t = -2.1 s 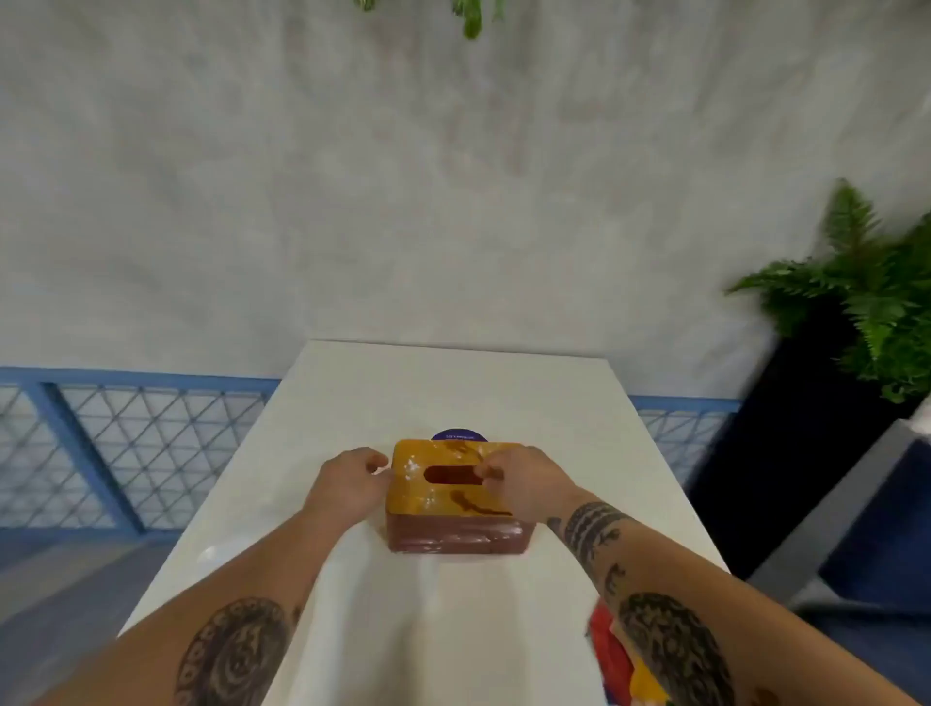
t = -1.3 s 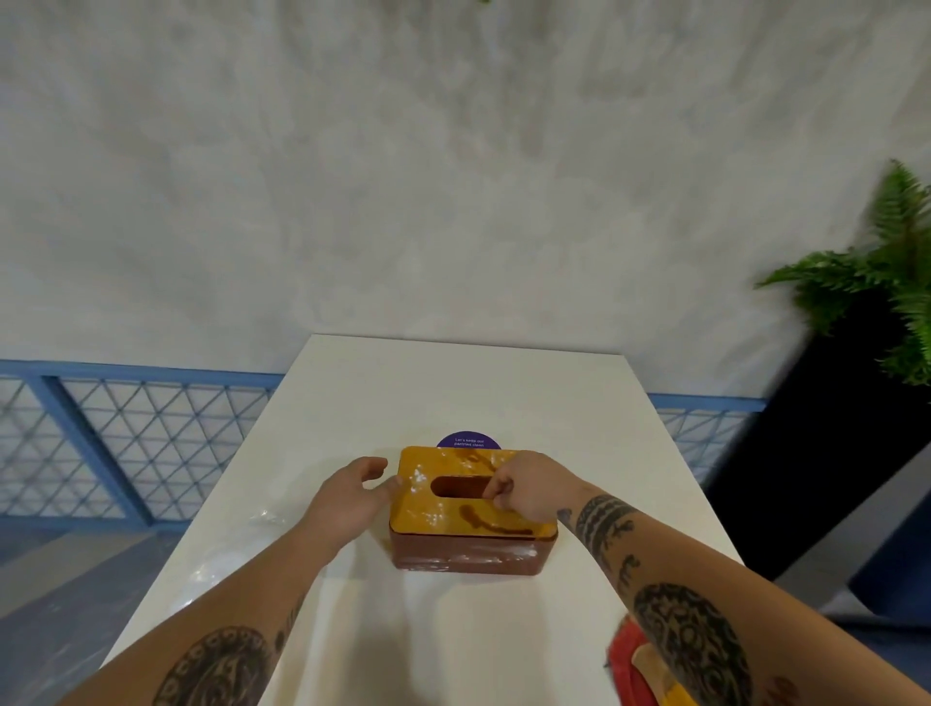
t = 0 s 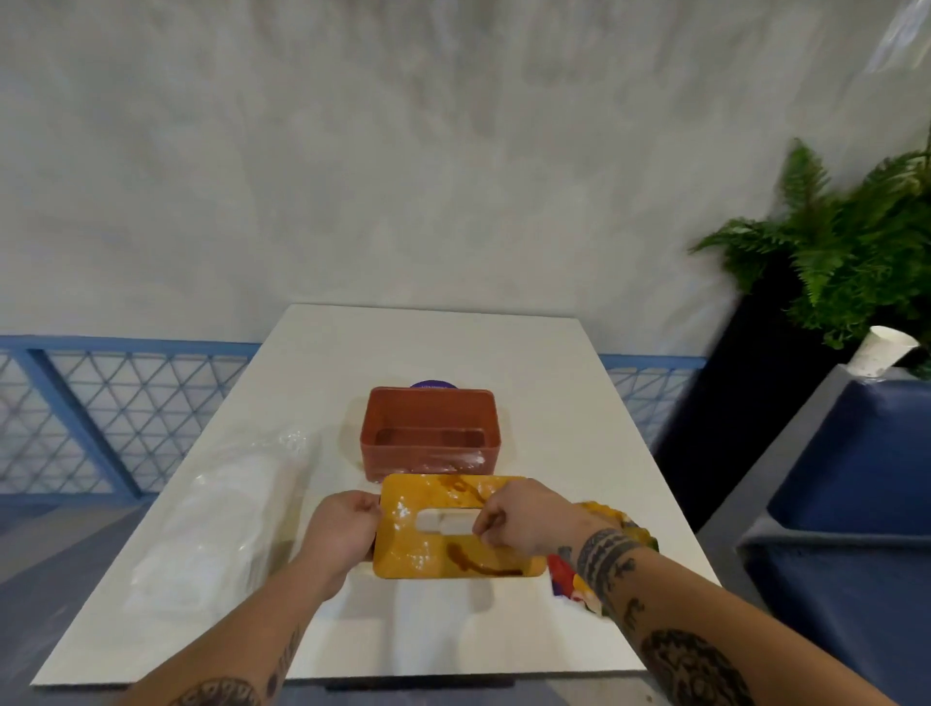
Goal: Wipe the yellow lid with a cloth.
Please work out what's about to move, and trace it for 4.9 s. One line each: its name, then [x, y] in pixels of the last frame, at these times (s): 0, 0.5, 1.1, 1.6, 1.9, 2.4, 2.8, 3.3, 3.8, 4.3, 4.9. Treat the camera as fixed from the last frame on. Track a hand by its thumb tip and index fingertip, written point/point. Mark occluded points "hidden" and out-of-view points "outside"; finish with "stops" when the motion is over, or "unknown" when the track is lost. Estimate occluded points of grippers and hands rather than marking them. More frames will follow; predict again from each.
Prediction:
yellow slotted lid: [457, 525] [449, 572] [448, 559] [441, 556] [446, 558] [444, 555] [439, 556] [461, 538] [478, 516] [471, 477] [479, 432]
multicolored cloth: [599, 553] [599, 553] [608, 543] [569, 571] [546, 605] [545, 614] [537, 633] [525, 646] [545, 633] [540, 583] [558, 512]
left hand: [377, 514]/[396, 517] [367, 572]/[386, 565] [379, 535]/[382, 531] [369, 536]/[377, 529] [373, 537]/[381, 530] [363, 538]/[373, 528] [370, 555]/[372, 541] [391, 537]/[390, 523] [403, 500]/[406, 493] [393, 468]/[402, 460] [403, 409]/[415, 404]
right hand: [485, 535]/[476, 533] [522, 535]/[510, 524] [578, 539]/[576, 537] [496, 550]/[488, 535] [526, 553]/[516, 541] [521, 557]/[509, 551] [517, 555]/[511, 547] [491, 561]/[482, 552] [508, 550]/[496, 540] [516, 508]/[500, 503] [551, 434]/[537, 430]

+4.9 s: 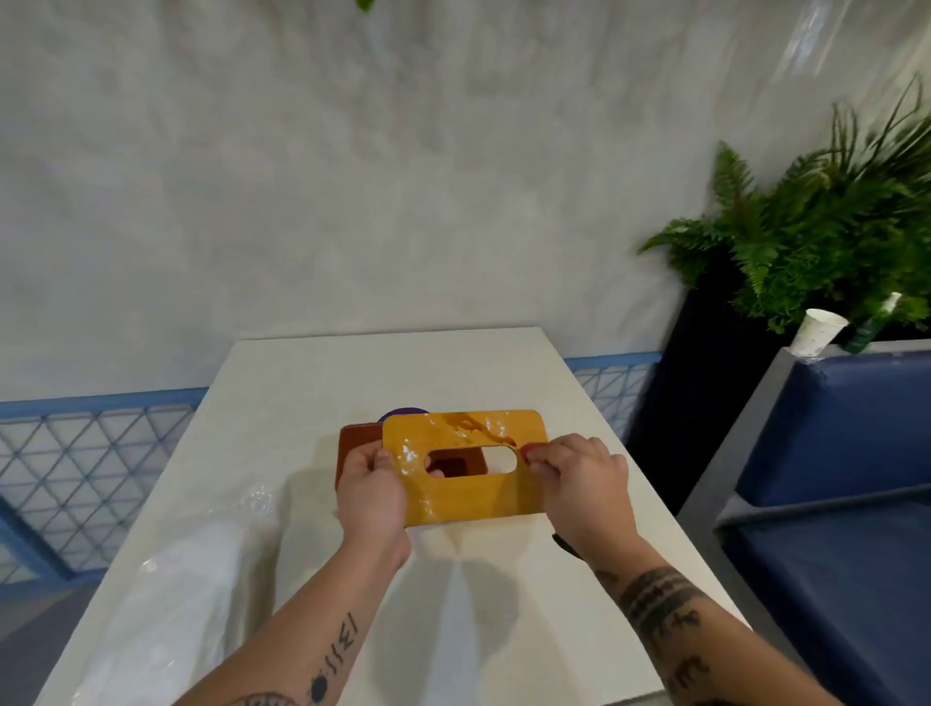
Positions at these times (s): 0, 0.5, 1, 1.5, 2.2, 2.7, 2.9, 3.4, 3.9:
yellow slotted lid: [467, 466] [461, 466] [470, 450] [483, 458] [491, 473] [494, 467] [507, 466] [497, 452] [499, 451]
multicolored cloth: [560, 539] [513, 437] [500, 422] [511, 402] [552, 504] [545, 495] [473, 423] [588, 509] [611, 476]
left hand: [383, 452]/[395, 444] [385, 445]/[395, 437] [398, 432]/[406, 425] [404, 433]/[415, 428] [421, 438]/[436, 430] [418, 429]/[435, 424] [432, 425]/[451, 423] [418, 427]/[430, 419] [422, 419]/[429, 414]
right hand: [542, 458]/[526, 454] [525, 440]/[511, 439] [511, 429]/[500, 430] [518, 404]/[506, 400] [514, 434]/[501, 432] [519, 426]/[505, 428] [484, 429]/[471, 432] [551, 437]/[536, 440] [555, 421]/[545, 425]

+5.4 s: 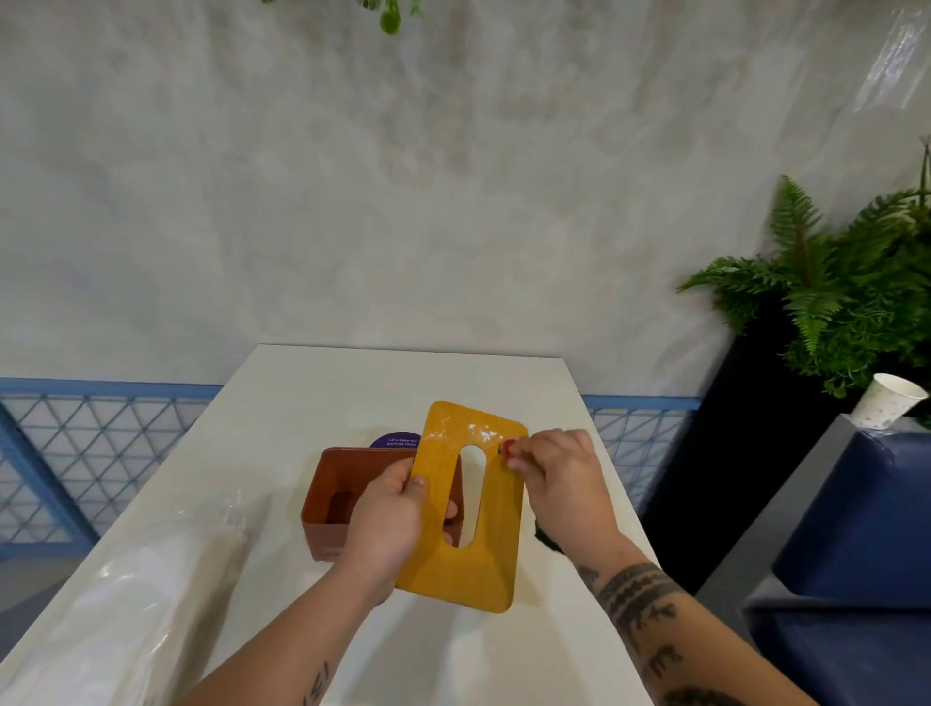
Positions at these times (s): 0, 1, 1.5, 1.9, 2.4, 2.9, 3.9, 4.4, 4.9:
yellow slotted lid: [467, 504] [480, 525] [483, 542] [485, 550] [485, 549] [511, 555] [459, 513] [387, 502] [400, 504]
multicolored cloth: [545, 534] [552, 541] [535, 532] [520, 523] [514, 556] [564, 534] [509, 564] [470, 684] [496, 660]
left hand: [418, 466]/[443, 463] [447, 467]/[473, 466] [453, 479]/[476, 477] [453, 485]/[479, 483] [452, 492]/[484, 494] [492, 495]/[525, 492] [420, 494]/[450, 478] [329, 525]/[348, 495] [360, 558]/[358, 515]
right hand: [511, 457]/[509, 449] [518, 458]/[509, 450] [517, 444]/[514, 436] [498, 440]/[494, 431] [473, 477]/[464, 475] [534, 454]/[525, 448] [482, 478]/[474, 475] [443, 595]/[422, 597] [475, 542]/[470, 566]

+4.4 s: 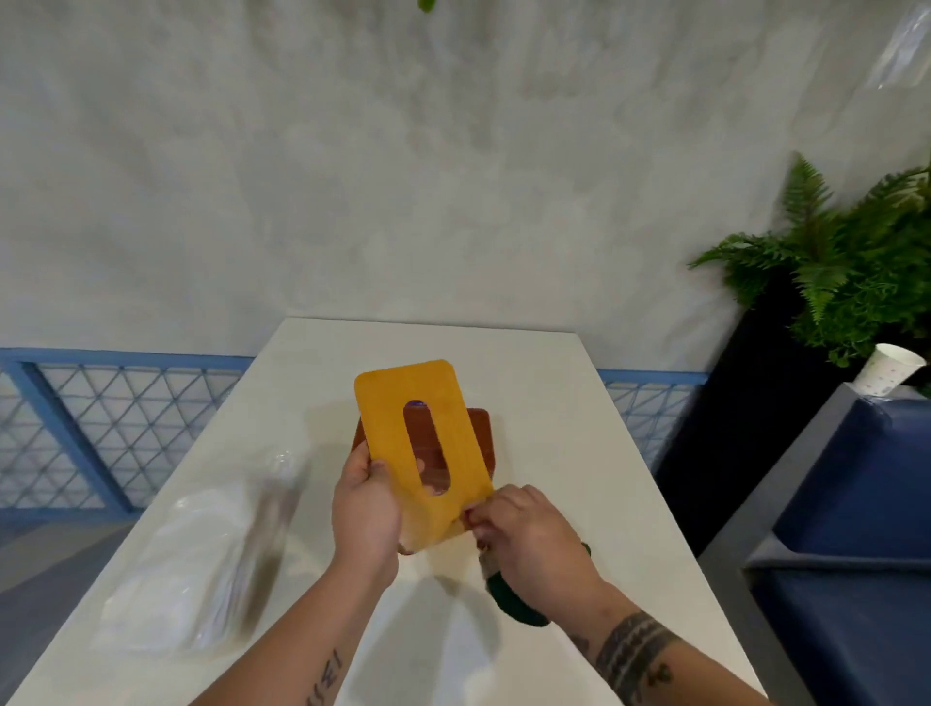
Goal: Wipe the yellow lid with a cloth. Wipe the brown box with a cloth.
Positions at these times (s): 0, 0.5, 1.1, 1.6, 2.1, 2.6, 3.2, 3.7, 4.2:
yellow slotted lid: [425, 453] [436, 455] [495, 581] [486, 601] [490, 584] stops
brown plastic box: [429, 443] [429, 443] [429, 443] [429, 443] [429, 443] [428, 451] [433, 418] [445, 416] [453, 399]
multicolored cloth: [514, 592] [536, 573] [630, 620] [597, 642] [626, 609] [559, 555] [477, 458] [478, 443] [474, 443]
left hand: [387, 460]/[403, 434] [414, 488]/[412, 452] [420, 593]/[428, 591] [406, 623]/[418, 624] [409, 573]/[407, 568] [418, 474]/[427, 467] [424, 405]/[438, 408] [430, 400]/[449, 405] [427, 384]/[444, 382]
right hand: [487, 521]/[468, 523] [515, 476]/[509, 498] [575, 546]/[586, 566] [569, 559]/[575, 567] [592, 529]/[601, 537] [544, 498]/[536, 502] [489, 407]/[485, 396] [489, 382]/[485, 374] [472, 385]/[463, 373]

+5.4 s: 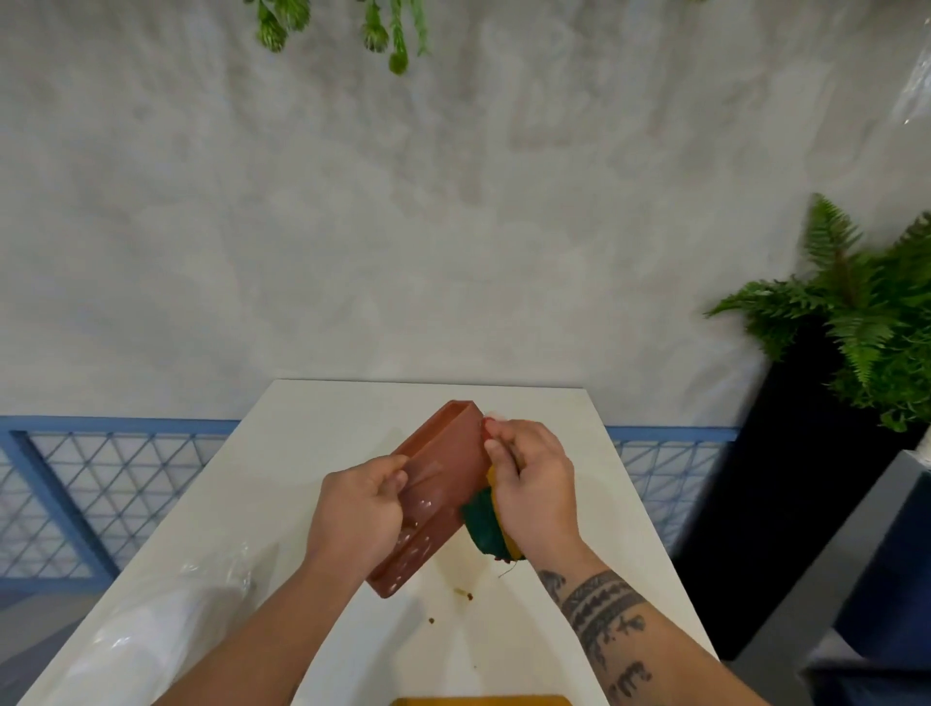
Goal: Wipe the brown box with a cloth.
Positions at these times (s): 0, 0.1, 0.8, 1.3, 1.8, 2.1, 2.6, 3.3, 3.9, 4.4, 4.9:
brown plastic box: [433, 492] [432, 499] [452, 473] [439, 481] [416, 461] [410, 460] [399, 456] [387, 435] [406, 432] [410, 441] [406, 442]
multicolored cloth: [490, 523] [489, 528] [468, 587] [492, 568] [467, 555] [465, 569] [457, 578] [453, 589] [425, 562] [455, 551] [456, 575]
left hand: [393, 470]/[407, 457] [393, 474]/[405, 461] [404, 468]/[423, 455] [393, 471]/[407, 457] [369, 456]/[390, 445] [368, 455]/[391, 449] [355, 452]/[377, 449] [360, 445]/[379, 434] [370, 438]/[405, 436] [387, 442]/[406, 432] [383, 443]/[395, 431]
right hand: [494, 439]/[484, 424] [484, 450]/[474, 432] [442, 503]/[423, 499] [481, 485]/[459, 477] [449, 482]/[425, 470] [449, 495]/[422, 479] [421, 485]/[408, 478] [440, 504]/[428, 495] [392, 476]/[372, 469] [433, 466]/[418, 460] [429, 490]/[412, 484]

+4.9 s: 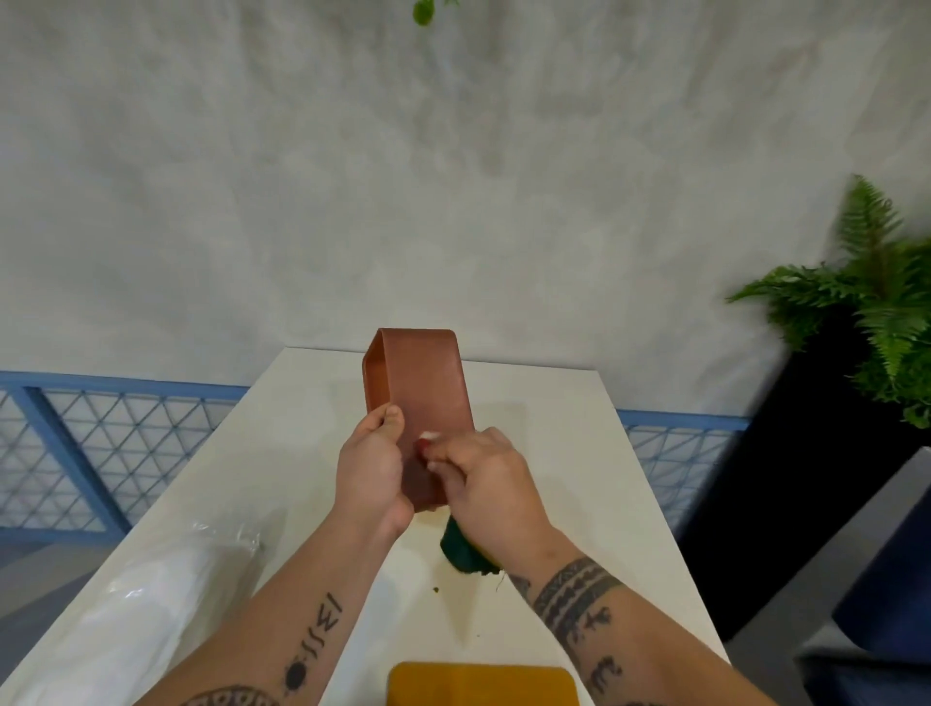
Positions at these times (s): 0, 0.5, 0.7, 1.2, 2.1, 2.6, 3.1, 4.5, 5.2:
brown plastic box: [419, 413] [433, 431] [445, 452] [401, 426] [430, 425] [408, 421] [409, 424] [424, 434] [417, 430]
multicolored cloth: [465, 547] [474, 511] [497, 454] [459, 598] [482, 539] [472, 527] [449, 550] [476, 555] [487, 556]
left hand: [395, 413]/[407, 402] [406, 426]/[421, 417] [410, 440]/[418, 428] [368, 419]/[383, 411] [388, 361]/[440, 397] [430, 407]/[460, 408] [407, 404]/[455, 415] [403, 393]/[451, 400] [400, 392]/[434, 387]
right hand: [441, 462]/[424, 455] [468, 420]/[459, 406] [484, 373]/[476, 363] [424, 505]/[407, 498] [502, 443]/[500, 429] [465, 425]/[449, 406] [439, 448]/[421, 432] [459, 480]/[424, 457] [466, 464]/[454, 444]

